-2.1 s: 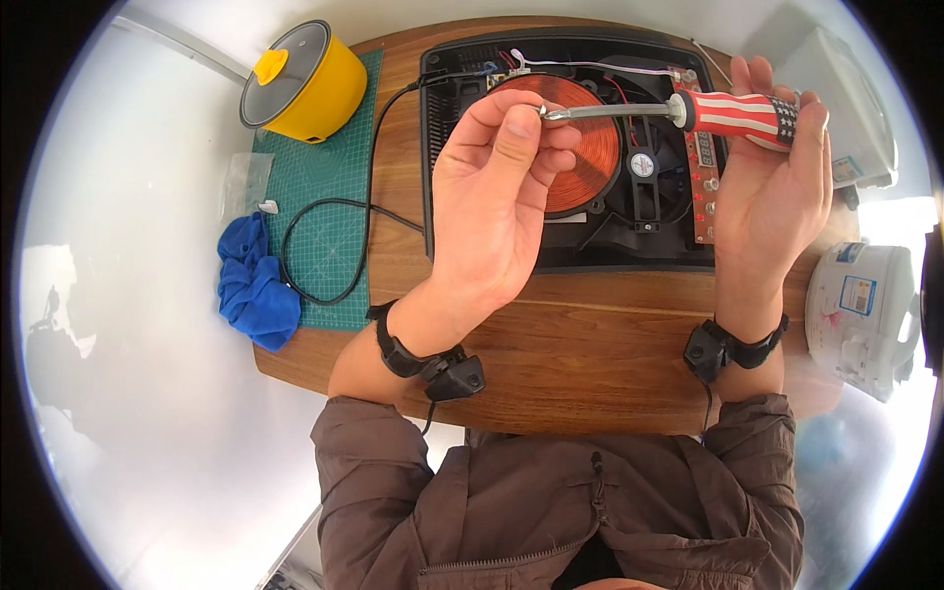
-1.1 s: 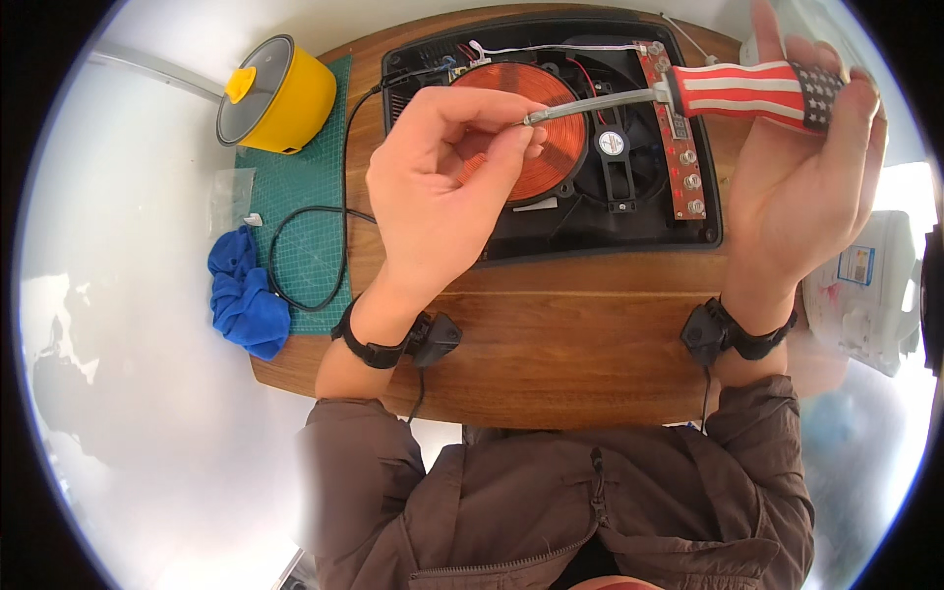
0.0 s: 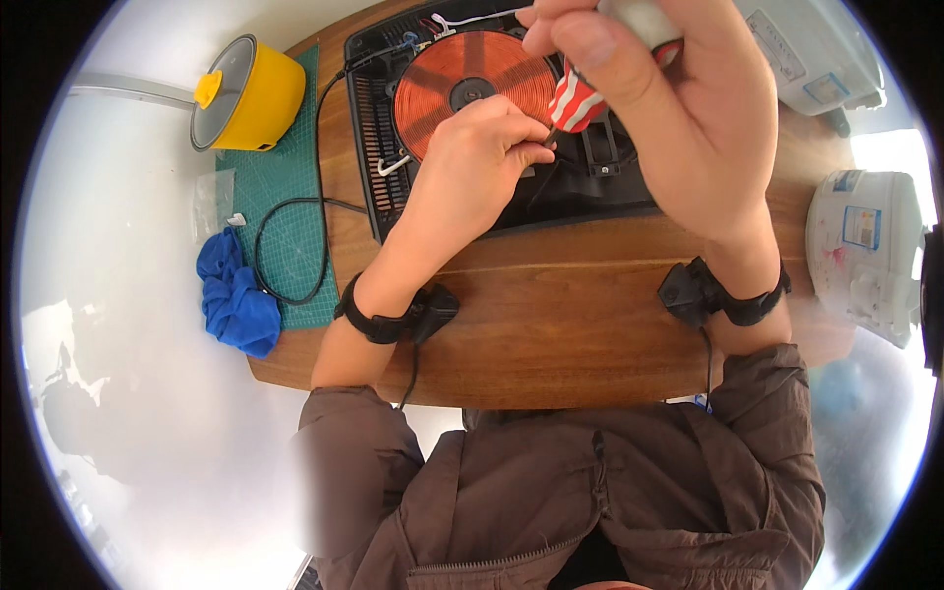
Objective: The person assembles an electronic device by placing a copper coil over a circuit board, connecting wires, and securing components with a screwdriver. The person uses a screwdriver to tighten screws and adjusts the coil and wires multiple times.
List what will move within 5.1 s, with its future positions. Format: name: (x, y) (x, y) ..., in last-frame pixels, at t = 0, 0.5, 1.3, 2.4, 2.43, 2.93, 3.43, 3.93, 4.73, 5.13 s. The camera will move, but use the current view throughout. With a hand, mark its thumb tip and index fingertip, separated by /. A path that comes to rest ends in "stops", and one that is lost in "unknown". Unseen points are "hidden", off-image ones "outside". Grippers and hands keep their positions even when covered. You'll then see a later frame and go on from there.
flag-patterned screwdriver: (569, 109) (574, 102) (555, 117) (541, 113) (537, 118) (534, 123) (529, 106) (463, 148) (501, 130) (503, 140)
small silver screw: (550, 143) (552, 141) (547, 146) (537, 156) (534, 158) (520, 161) (492, 168) (453, 185) (486, 174) (493, 174)
left hand: (542, 151)/(542, 136) (540, 144)/(537, 132) (533, 148)/(536, 139) (540, 162)/(538, 145) (539, 162)/(538, 144) (435, 106)/(427, 60) (452, 129)/(433, 60) (452, 131)/(424, 63) (454, 131)/(425, 62) (450, 131)/(426, 71)
right hand: (564, 25)/outside outside (570, 34)/(552, 4) (511, 80)/outside (510, 83)/outside (503, 85)/outside (502, 19)/outside (449, 125)/outside (468, 127)/outside (475, 134)/(459, 18)

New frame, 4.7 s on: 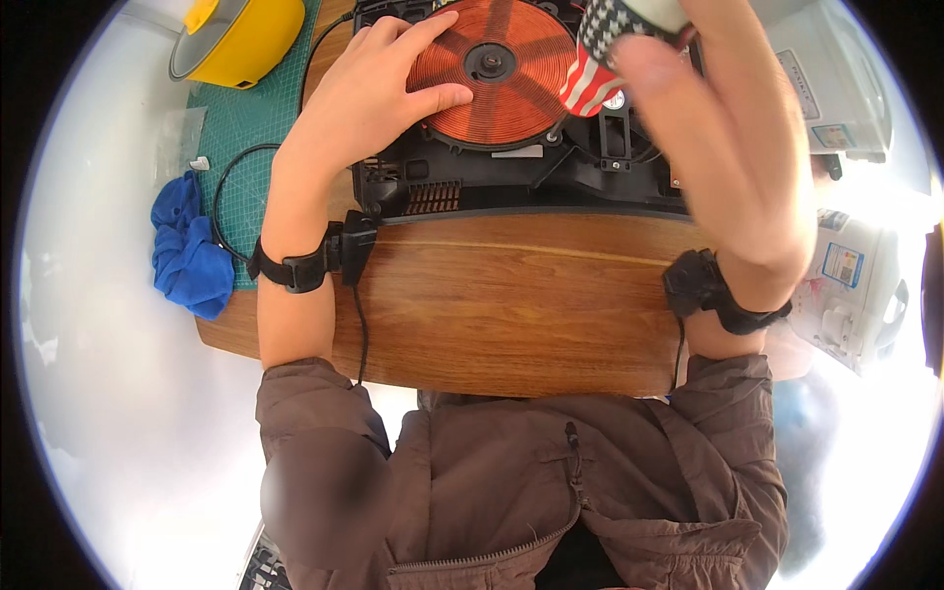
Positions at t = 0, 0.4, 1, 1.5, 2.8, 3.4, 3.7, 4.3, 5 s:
flag-patterned screwdriver: (584, 91) (583, 102) (583, 90) (577, 105) (573, 115) (588, 86) (630, 101) (645, 101) (652, 95)
left hand: (467, 92)/(450, 14) (460, 91)/(448, 23) (464, 93)/(451, 21) (467, 92)/(452, 12) (463, 90)/(451, 12) (473, 82)/(444, 13) (480, 81)/(450, 15) (480, 78)/(445, 27) (474, 80)/(438, 29)
right hand: (541, 78)/outside (549, 88)/outside (523, 45)/outside (609, 46)/outside (528, 57)/outside (635, 53)/outside (679, 53)/(698, 32) (724, 106)/(698, 44) (692, 39)/(725, 49)

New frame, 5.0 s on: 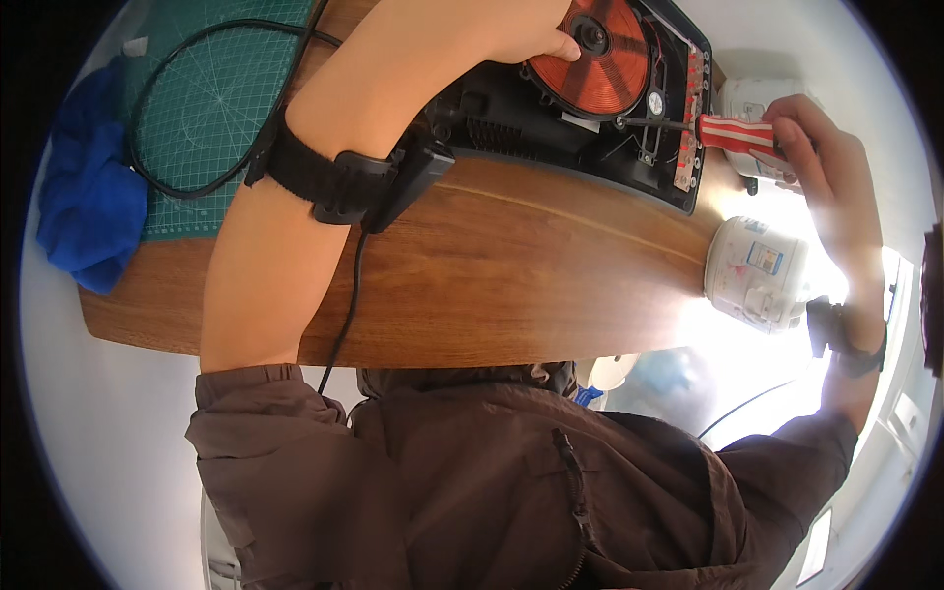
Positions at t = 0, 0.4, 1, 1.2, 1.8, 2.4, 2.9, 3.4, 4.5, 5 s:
flag-patterned screwdriver: (712, 131) (737, 110) (769, 160) (764, 181) (787, 187) (746, 184) (735, 185) (734, 185) (725, 181) (725, 181)
left hand: (573, 46)/outside (573, 47)/outside (541, 33)/outside (527, 31)/outside (515, 32)/outside (506, 30)/outside (466, 11)/outside (486, 11)/outside (569, 101)/(590, 100) (576, 100)/(595, 100)
right hand: (773, 124)/(772, 129) (822, 127)/(806, 118) (790, 207)/(769, 191) (788, 224)/(761, 202) (780, 228)/(760, 206) (726, 186)/(724, 192) (718, 190)/(714, 191) (712, 190)/(711, 189) (704, 187)/(699, 177) (703, 188)/(699, 177)

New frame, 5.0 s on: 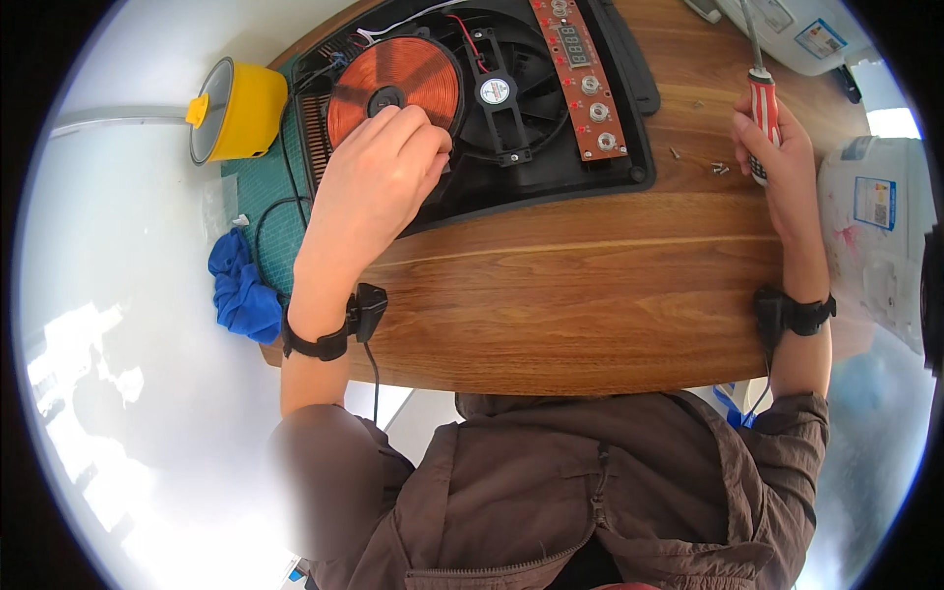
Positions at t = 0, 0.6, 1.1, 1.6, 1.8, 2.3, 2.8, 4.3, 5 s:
flag-patterned screwdriver: (763, 90) (760, 89) (743, 103) (688, 118) (669, 127) (653, 132) (682, 115) (563, 5) (573, 19)
small silver screw: (674, 152) (674, 152) (674, 152) (674, 152) hidden hidden hidden (474, 6) (446, 10)
left hand: (433, 156)/(435, 150) (433, 158)/(432, 150) (515, 170)/(530, 157) (577, 187)/(593, 172) (568, 202)/(585, 187) (571, 198)/(578, 180) (566, 200)/(576, 186) (337, 43)/(341, 21) (313, 52)/(309, 22)
right hand: (735, 118)/(731, 106) (733, 115)/(735, 108) (726, 134)/(734, 132) (681, 153)/(707, 145) (673, 156)/(698, 144) (673, 159)/(691, 145) (693, 137)/(713, 123) (567, 42)/outside (583, 81)/(562, 0)

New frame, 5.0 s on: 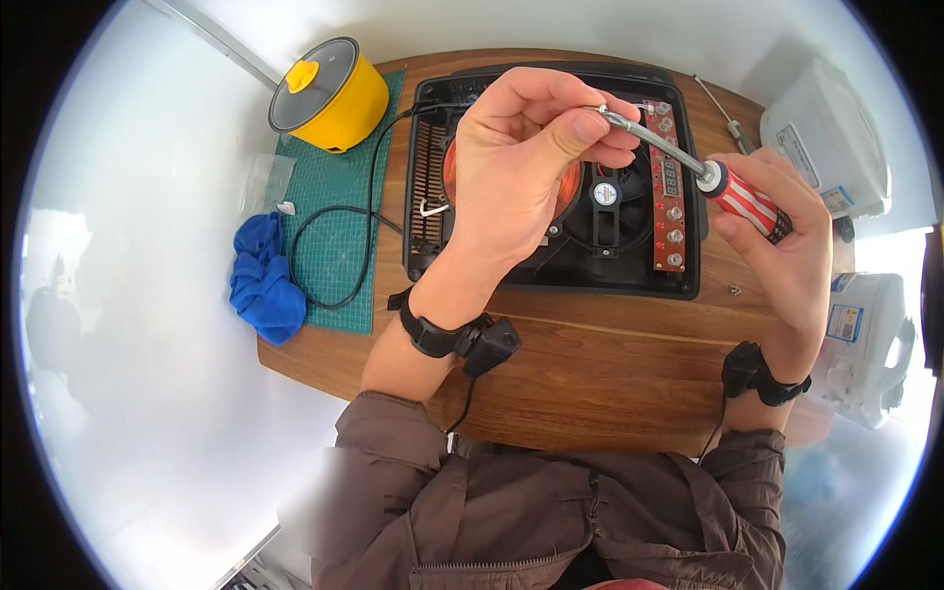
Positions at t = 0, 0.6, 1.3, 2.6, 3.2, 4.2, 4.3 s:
flag-patterned screwdriver: (720, 183) (681, 179) (397, 104) (376, 120) (385, 120) (397, 107) (399, 106)
small silver screw: (603, 111) (562, 110) (482, 113) (498, 121) hidden (491, 128) (490, 128)
left hand: (585, 119)/(590, 92) (527, 111)/(535, 100) (449, 122)/(441, 108) (455, 133)/(451, 124) (448, 142)/(442, 135) (452, 132)/(451, 121) (452, 131)/(450, 121)
right hand: (713, 224)/(716, 166) (691, 216)/(690, 163) (418, 81)/(396, 25) (374, 92)/(345, 58) (380, 96)/(363, 55) (386, 78)/(367, 41) (386, 77)/(369, 41)

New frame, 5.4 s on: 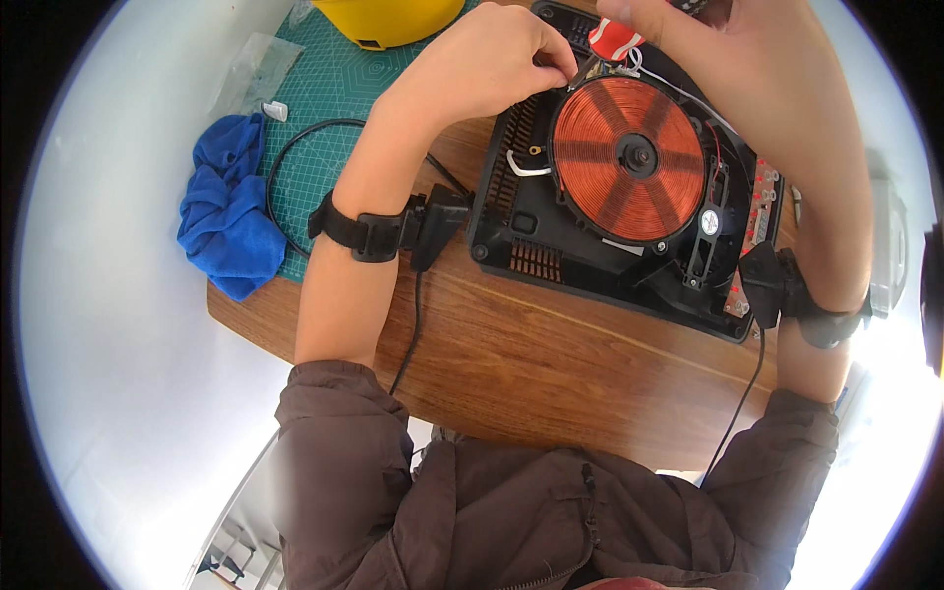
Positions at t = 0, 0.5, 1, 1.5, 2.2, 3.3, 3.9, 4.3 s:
flag-patterned screwdriver: (612, 40) (624, 36) (611, 41) (612, 47) (631, 43) (625, 46) stops
small silver screw: (571, 86) (571, 87) (558, 91) (557, 96) (564, 93) (558, 94) (553, 98) (548, 99)
right hand: outside outside (649, 7)/outside outside outside outside outside outside

